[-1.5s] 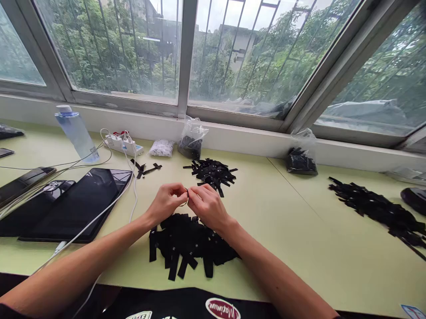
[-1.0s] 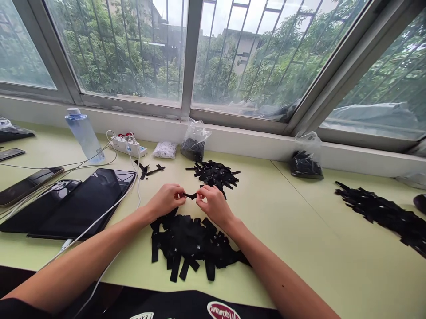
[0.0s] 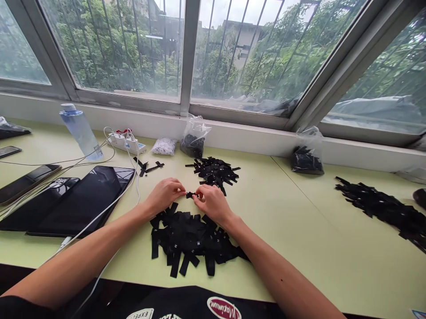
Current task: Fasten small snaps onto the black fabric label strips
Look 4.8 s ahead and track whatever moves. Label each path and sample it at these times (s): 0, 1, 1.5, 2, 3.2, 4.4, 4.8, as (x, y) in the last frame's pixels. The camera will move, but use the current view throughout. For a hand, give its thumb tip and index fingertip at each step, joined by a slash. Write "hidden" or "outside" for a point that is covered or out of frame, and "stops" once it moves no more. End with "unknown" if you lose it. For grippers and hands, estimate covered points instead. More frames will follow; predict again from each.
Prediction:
black fabric label strip: (190, 195) (194, 192) (194, 182) (189, 189) (185, 181) (188, 184) (189, 185)
left hand: (187, 193)/(186, 194) (189, 187)/(191, 187) (191, 188)/(190, 194) (190, 188)/(194, 187) (188, 185)/(191, 184) (190, 187)/(194, 185) (190, 188)/(194, 186)
right hand: (194, 196)/(198, 199) (195, 191)/(194, 194) (199, 187)/(197, 188) (194, 194)/(188, 195) (199, 190)/(196, 193) (198, 187)/(195, 186) (198, 188)/(194, 188)

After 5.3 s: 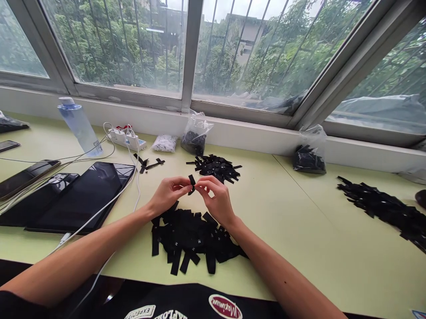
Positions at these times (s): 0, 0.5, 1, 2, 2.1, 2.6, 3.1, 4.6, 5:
black fabric label strip: (192, 184) (193, 189) (199, 184) (189, 197) (189, 196) (189, 194) (193, 190) (191, 185) (192, 182)
left hand: (193, 188)/(195, 188) (193, 190)/(195, 187) (188, 182)/(192, 181) (185, 189)/(188, 192) (188, 187)/(189, 188) (192, 187)/(194, 187) stops
right hand: (199, 187)/(195, 188) (197, 187)/(194, 182) (202, 184)/(200, 185) (196, 195)/(189, 196) (196, 195)/(189, 196) (197, 194)/(189, 194) (199, 191)/(194, 190) (197, 189)/(192, 189) (195, 189)/(194, 190)

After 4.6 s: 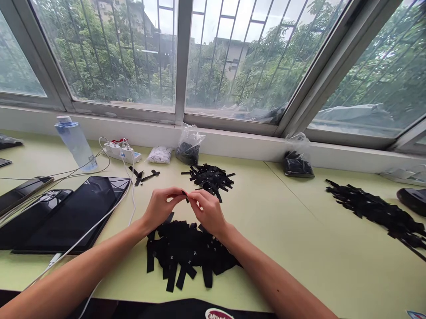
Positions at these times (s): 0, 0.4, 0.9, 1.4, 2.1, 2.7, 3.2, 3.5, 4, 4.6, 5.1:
black fabric label strip: (186, 196) (186, 193) (217, 180) hidden hidden hidden hidden hidden hidden hidden hidden
black fabric label strip: hidden hidden hidden (207, 229) (193, 209) (193, 193) (184, 194) (186, 198) (189, 199) (186, 202) (191, 199)
left hand: (185, 196)/(188, 196) (186, 198)/(187, 197) (184, 197)/(188, 195) (189, 205)/(187, 203) (190, 207)/(194, 203) (187, 198)/(186, 201) (184, 195)/(179, 200) (187, 199)/(182, 204) (187, 198)/(190, 197) (187, 199)/(190, 198) (185, 201)/(192, 199)
right hand: (191, 199)/(186, 199) (189, 199)/(188, 201) (219, 183)/(214, 182) (206, 228)/(205, 227) (193, 205)/(193, 206) (202, 190)/(203, 191) (199, 194)/(194, 194) (193, 199)/(182, 195) (191, 196)/(192, 196) (190, 200)/(186, 200) (193, 199)/(190, 206)

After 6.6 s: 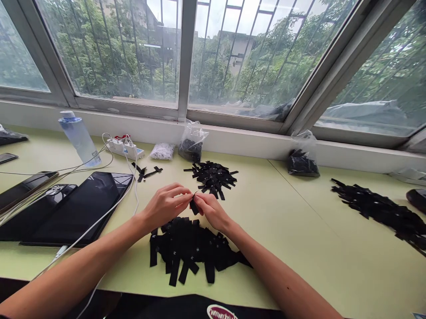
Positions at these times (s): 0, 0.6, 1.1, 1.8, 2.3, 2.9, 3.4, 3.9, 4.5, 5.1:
black fabric label strip: (194, 206) (195, 202) (193, 205) (189, 207) (192, 203) (190, 204) (188, 203) (186, 201) stops
right hand: (196, 198)/(199, 212) (196, 202)/(198, 210) (195, 203)/(191, 209) (194, 206)/(194, 206) (198, 198)/(197, 202) (195, 200)/(195, 203) stops

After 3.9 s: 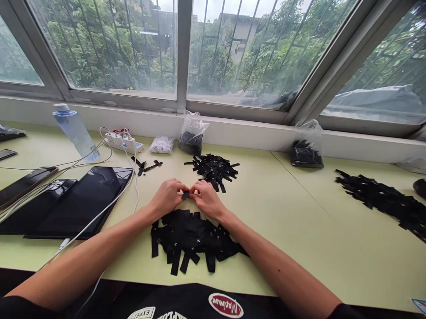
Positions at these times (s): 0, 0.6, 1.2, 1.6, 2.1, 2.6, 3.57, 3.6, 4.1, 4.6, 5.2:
black fabric label strip: (187, 194) (186, 194) (186, 192) (191, 188) (193, 188) (188, 177) (180, 179) (181, 178) (185, 181) (186, 183) (188, 183)
left hand: (187, 195)/(192, 194) (187, 194)/(190, 194) (186, 193)/(188, 192) (188, 186)/(191, 186) (183, 187)/(192, 194) (186, 180)/(184, 176) (182, 178)/(180, 176) (182, 178)/(180, 175) (186, 182)/(184, 177) (187, 183)/(185, 179) (189, 185)/(188, 181)
right hand: (191, 194)/(191, 198) (192, 194)/(192, 197) (193, 193)/(193, 196) (196, 189)/(194, 191) (200, 185)/(196, 186) (198, 183)/(195, 180) (192, 178)/(190, 181) (192, 178)/(190, 182) (192, 184)/(189, 187) (193, 184)/(191, 183) (191, 184)/(189, 186)

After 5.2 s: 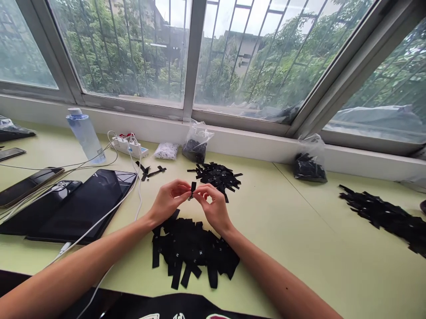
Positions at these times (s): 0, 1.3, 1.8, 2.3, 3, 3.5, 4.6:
black fabric label strip: (192, 190) (199, 190) (199, 188) (195, 198) (192, 199) (197, 198) (197, 200)
left hand: (193, 192)/(192, 188) (191, 190)/(192, 188) (189, 198)/(190, 199) (191, 187)/(190, 187) (194, 191)/(194, 191) (196, 195)/(196, 194) (193, 199)/(197, 200)
right hand: (195, 191)/(193, 193) (206, 187)/(202, 186) (205, 189)/(200, 189) (200, 194)/(194, 196) (200, 198)/(192, 199) (203, 196)/(196, 198) (201, 196)/(196, 197)

